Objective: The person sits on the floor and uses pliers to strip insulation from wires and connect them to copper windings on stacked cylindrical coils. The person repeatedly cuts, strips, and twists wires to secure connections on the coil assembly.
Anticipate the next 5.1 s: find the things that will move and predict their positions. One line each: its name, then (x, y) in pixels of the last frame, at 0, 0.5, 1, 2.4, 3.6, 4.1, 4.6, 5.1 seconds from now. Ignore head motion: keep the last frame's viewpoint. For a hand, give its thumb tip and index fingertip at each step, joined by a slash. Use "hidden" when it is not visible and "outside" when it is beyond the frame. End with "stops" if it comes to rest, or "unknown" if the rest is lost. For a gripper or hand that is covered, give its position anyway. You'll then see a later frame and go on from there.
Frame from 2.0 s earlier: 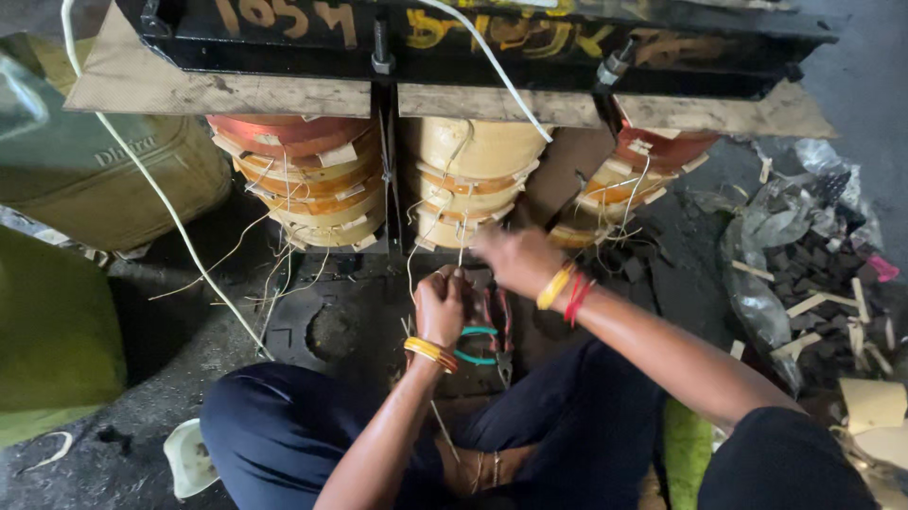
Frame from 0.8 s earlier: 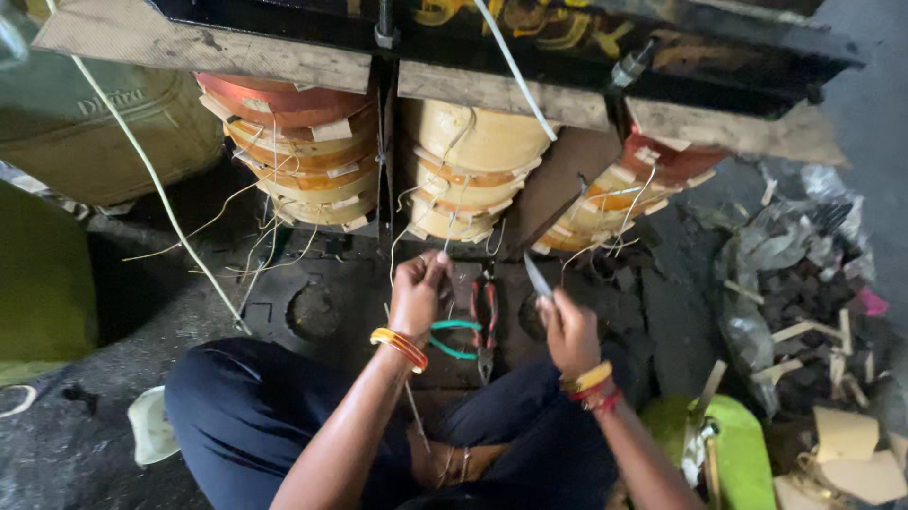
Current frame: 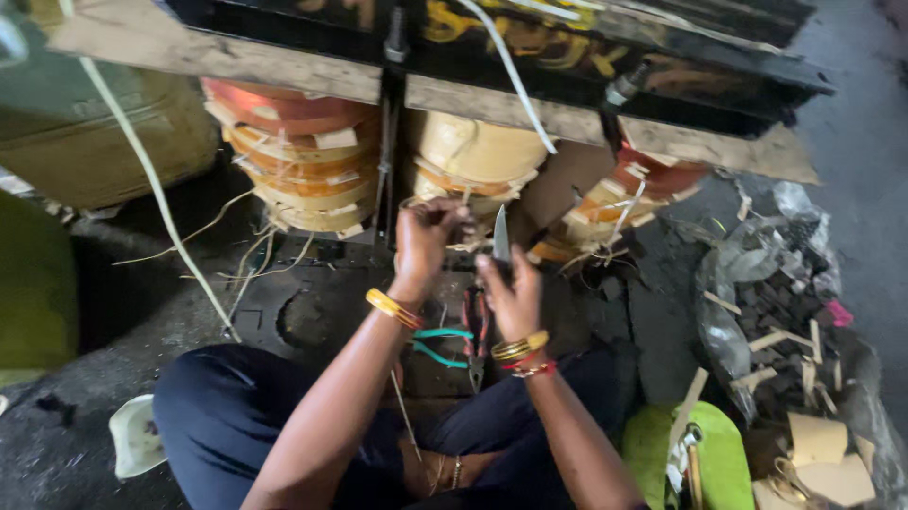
teal-handled wire cutters: (440, 346) (440, 346) (440, 346) (440, 346) (440, 346) (423, 335) (428, 325) (436, 333)
knife: (501, 244) (505, 278) (507, 283) hidden hidden (404, 398) stops
paper-covered coil lead wire: (467, 205) (477, 223) (477, 231) (469, 237) stops
short paper-covered coil lead wire: (394, 262) (394, 262) hidden (422, 262) (419, 283) (420, 263) (423, 263) (432, 254)
left hand: (468, 207)/(470, 201) (467, 202)/(471, 205) (431, 258)/(427, 229) (416, 288)/(415, 285) (418, 237)/(423, 239) (414, 286)/(404, 285) (411, 297)/(415, 305) (389, 332)/(392, 322)
right hand: (484, 257)/(486, 259) (481, 270)/(480, 277) (501, 269)/(481, 278) (447, 261)/(446, 250) (418, 396)/(422, 384) (421, 356)/(427, 334) (432, 336)/(428, 328) (435, 351)/(434, 351)

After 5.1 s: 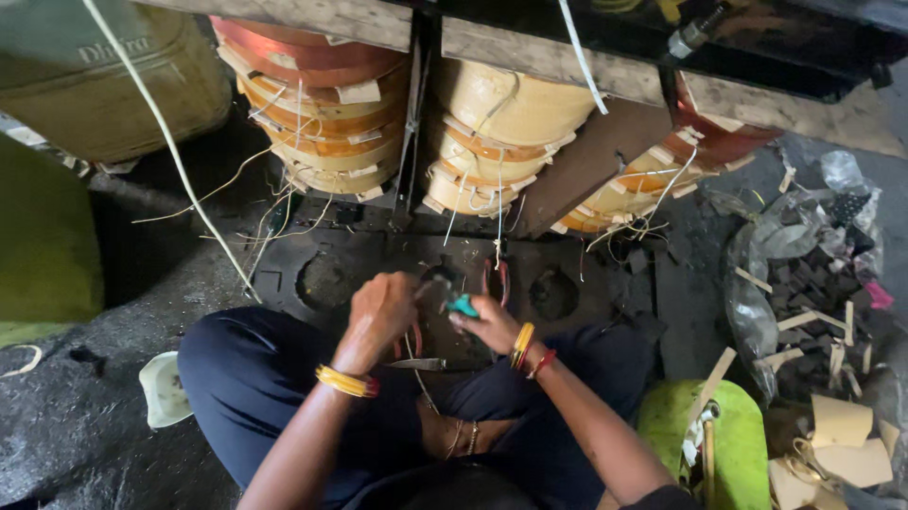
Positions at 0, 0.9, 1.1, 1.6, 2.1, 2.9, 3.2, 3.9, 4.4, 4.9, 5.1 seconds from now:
teal-handled wire cutters: (458, 302) (476, 341) stops
paper-covered coil lead wire: (499, 205) (499, 195) (497, 176) (509, 167) (492, 179) (534, 169) (500, 178) (492, 187) (499, 158) (502, 170) (498, 155)
left hand: (409, 298)/(412, 288) (446, 202)/(472, 187) (480, 185)/(486, 174) (484, 173)/(489, 154) (481, 167)/(490, 153) (478, 166)/(488, 151) (480, 164)/(489, 152) (481, 161)/(487, 150) (485, 160)/(489, 149) stops
right hand: (454, 318)/(452, 317) (500, 179)/(499, 173) (494, 183)/(494, 174) (498, 177)/(493, 176) (502, 171)/(491, 170) (497, 174)/(491, 172) (516, 182)/(515, 182) (500, 174)/(502, 170) (506, 182)/(508, 170) (516, 177)/(522, 167) (509, 178)/(510, 166)

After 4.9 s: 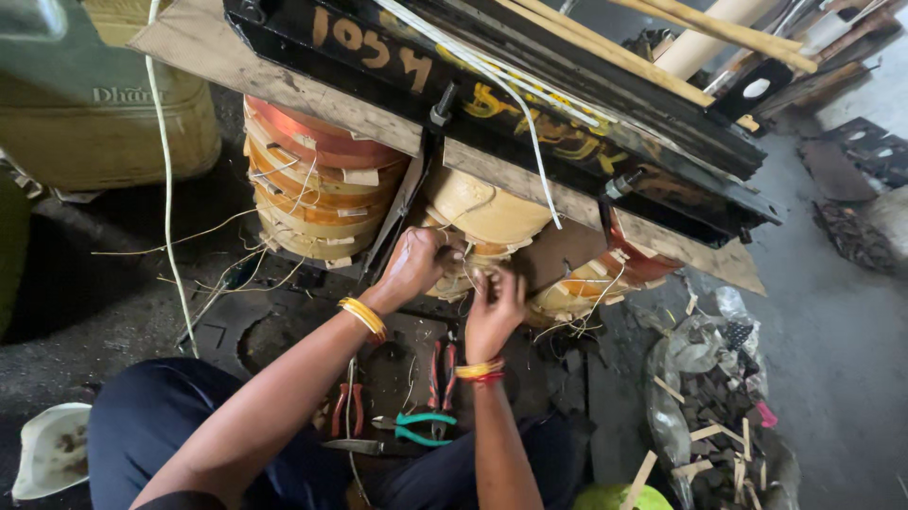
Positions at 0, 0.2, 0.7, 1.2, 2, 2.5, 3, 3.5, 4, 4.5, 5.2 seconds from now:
teal-handled wire cutters: (417, 426) (417, 426) (417, 426) (417, 426) (417, 426) (417, 426) (404, 428) (405, 403) (444, 309) (442, 306) (444, 323)
left hand: (457, 254)/(455, 245) (454, 252)/(453, 245) (455, 254)/(457, 244) (453, 257)/(457, 243) (460, 254)/(458, 244) (454, 256)/(449, 239) (449, 266)/(461, 250) (464, 266)/(465, 255) (450, 271)/(457, 254) (448, 280)/(454, 263) (456, 276)/(455, 260)
right hand: (477, 272)/(482, 264) (471, 272)/(473, 262) (468, 271)/(470, 263) (473, 258)/(465, 267) (476, 262)/(463, 273) (469, 258)/(466, 258) (417, 422)/(416, 407) (404, 416)/(409, 401) (416, 313)/(419, 305) (429, 308)/(422, 302) (423, 320)/(417, 334)

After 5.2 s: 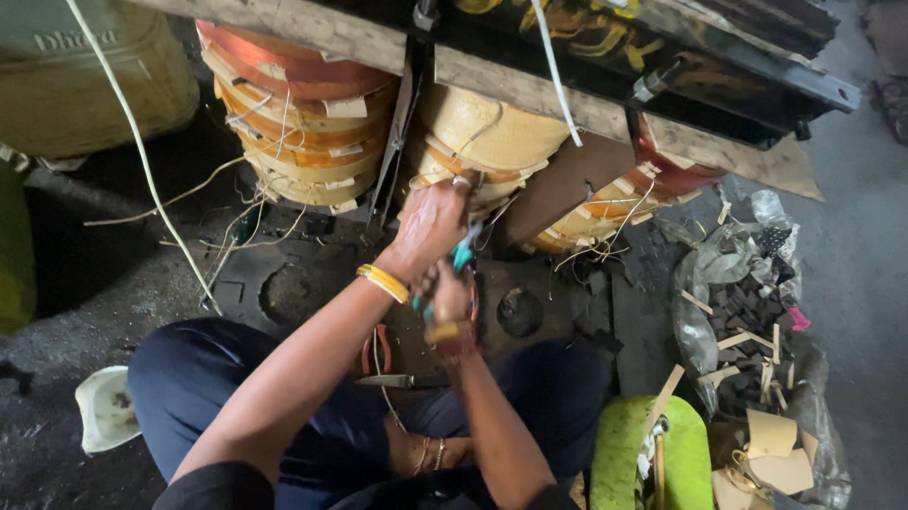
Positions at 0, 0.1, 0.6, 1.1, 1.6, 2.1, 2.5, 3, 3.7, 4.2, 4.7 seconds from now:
teal-handled wire cutters: (460, 256) (438, 298) (420, 338) (422, 337) (425, 341) (429, 331) (426, 341) stops
knife: (389, 380) (389, 380) (389, 380) (389, 380) (389, 380) (389, 380) (392, 376) (336, 167) (274, 122) (332, 183) (376, 229)
thin white coil lead wire: (284, 125) (284, 125) (284, 125) (284, 125) (273, 134) (298, 138) (317, 141) (308, 125) (296, 137) (301, 152) (283, 130)
left hand: (468, 206)/(465, 188) (479, 200)/(465, 187) (473, 195)/(480, 162) (301, 171)/(260, 144) (258, 139)/(261, 113) (308, 185)/(309, 156) (326, 173)/(335, 143) (317, 178)/(338, 139) (324, 183)/(347, 169) (325, 198)/(345, 212) (317, 153)/(331, 149)
right hand: (439, 254)/(435, 269) (429, 290)/(428, 299) (423, 342)/(434, 333) (432, 345)/(442, 321) (436, 345)/(443, 324) (434, 349)/(446, 323) (426, 381)/(416, 359) (421, 195)/(416, 185) (376, 131)/(374, 128) (363, 162)/(356, 154) (421, 237)/(418, 233)

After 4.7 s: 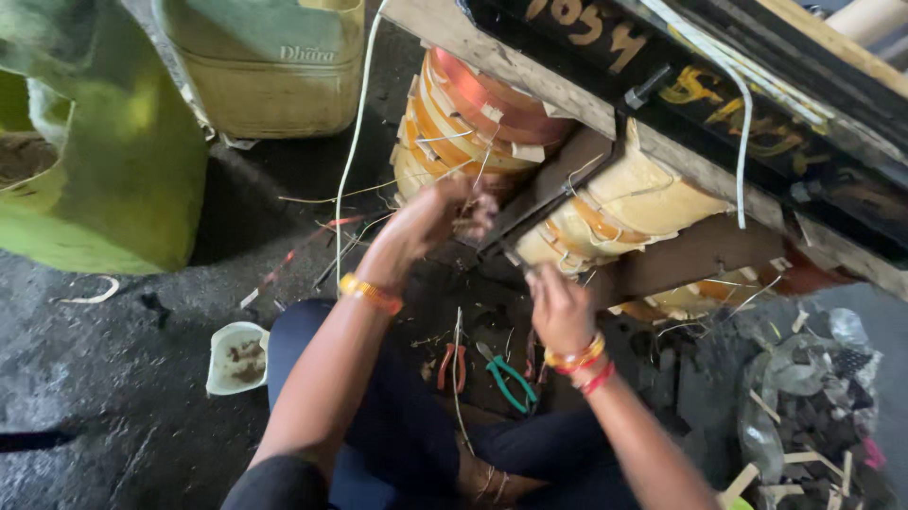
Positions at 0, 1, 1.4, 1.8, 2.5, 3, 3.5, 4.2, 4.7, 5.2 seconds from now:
teal-handled wire cutters: (506, 378) (486, 368) (495, 325) (448, 225) (452, 229) (451, 232) (489, 339) (506, 382) (515, 369) (532, 345)
knife: (519, 264) (454, 399) stops
short white insulation sleeve: (455, 382) (455, 382) (455, 382) (455, 382) (455, 382) (455, 382) (455, 382) (442, 380) (486, 306) (516, 327)
thin white coil lead wire: (482, 167) (479, 195) stops
long copper wire with white tip: (291, 258) (287, 229) (292, 246) (304, 242) (310, 245) (301, 248) (325, 230) stops
left hand: (475, 187)/(487, 186) (400, 164)/(401, 153) (398, 175)/(400, 169) (407, 191)/(398, 182) (416, 206)/(407, 199) (413, 208)/(410, 201) (400, 276)/(406, 254) (443, 339)/(438, 340) (498, 293)/(503, 282) (519, 318)/(534, 307)
right hand: (538, 279)/(537, 275) (484, 387)/(501, 361) (488, 337)/(480, 333) (438, 244)/(438, 247) (445, 245)/(445, 241) (440, 242)/(441, 241) (484, 352)/(492, 347) (490, 388)/(489, 387) (506, 383)/(504, 376) (524, 359)/(518, 349)

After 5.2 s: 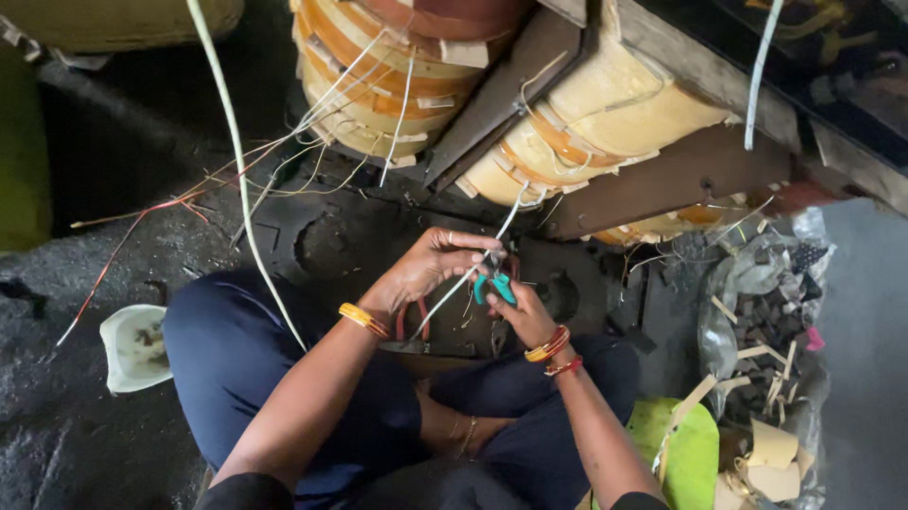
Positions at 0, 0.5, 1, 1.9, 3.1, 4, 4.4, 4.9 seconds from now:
teal-handled wire cutters: (495, 280) (505, 290) (469, 325) (498, 292) (475, 304) (477, 292) (468, 306) (468, 337)
short white insulation sleeve: (475, 266) (476, 284) (467, 279) (472, 287) (450, 265) (460, 281) (467, 227) (470, 250)
left hand: (478, 257)/(494, 241) (483, 273)/(503, 255) (485, 251)/(504, 227) (481, 280)/(503, 259) (454, 273)/(479, 241) (466, 277)/(490, 247) (444, 275)/(469, 237) (453, 265)/(464, 249)
right hand: (487, 296)/(481, 285) (492, 303)/(489, 301) (469, 336)/(462, 318) (495, 305)/(493, 294) (463, 315)/(462, 304) (464, 298)/(466, 293) (459, 314)/(464, 301) (466, 227)/(464, 230)

